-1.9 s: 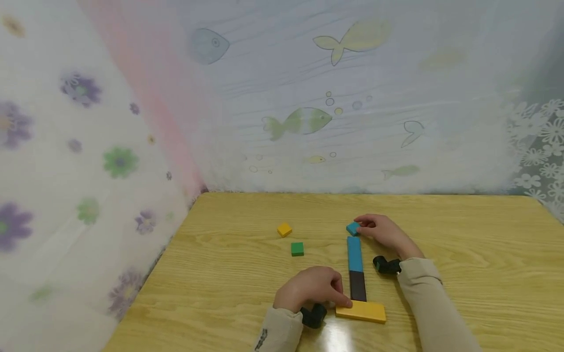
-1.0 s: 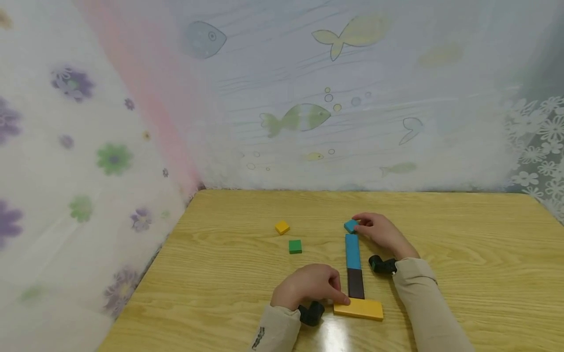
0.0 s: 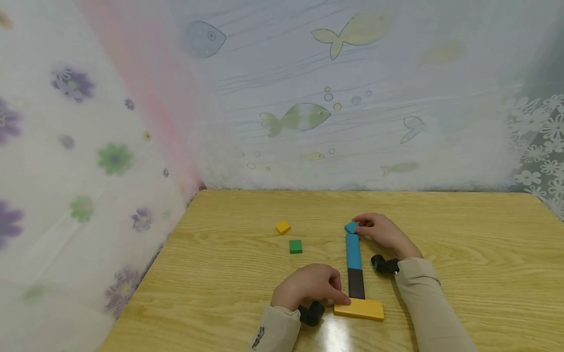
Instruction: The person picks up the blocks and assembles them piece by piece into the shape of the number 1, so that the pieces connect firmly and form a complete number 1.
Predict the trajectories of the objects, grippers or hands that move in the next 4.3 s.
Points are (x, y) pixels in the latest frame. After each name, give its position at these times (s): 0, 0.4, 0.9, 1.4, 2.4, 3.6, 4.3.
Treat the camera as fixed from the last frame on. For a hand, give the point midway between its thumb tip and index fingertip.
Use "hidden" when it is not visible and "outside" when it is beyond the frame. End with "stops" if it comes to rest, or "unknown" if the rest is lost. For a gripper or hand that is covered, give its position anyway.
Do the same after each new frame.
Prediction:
small green square block: (295, 246) (295, 246) (295, 246) (295, 246) (296, 243) (324, 241) (324, 234)

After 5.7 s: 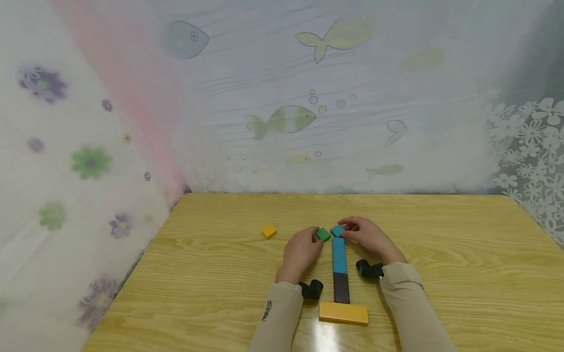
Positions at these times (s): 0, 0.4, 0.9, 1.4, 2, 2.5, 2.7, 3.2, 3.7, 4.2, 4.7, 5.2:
left hand: (318, 234) (322, 235) (324, 234) (324, 234) (323, 234) (318, 230) (310, 226) (278, 216) (275, 220) (275, 224) (268, 224) (274, 228)

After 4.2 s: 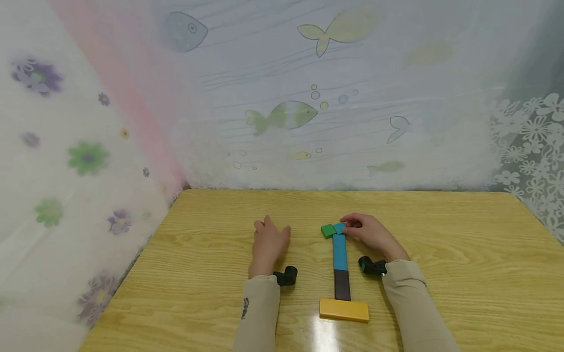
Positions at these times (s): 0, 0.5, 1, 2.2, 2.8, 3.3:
small yellow square block: (271, 228) (273, 228) (274, 228) (300, 232) (315, 235) hidden
left hand: (275, 221) (269, 221) (274, 225) (299, 233) (311, 236) unknown

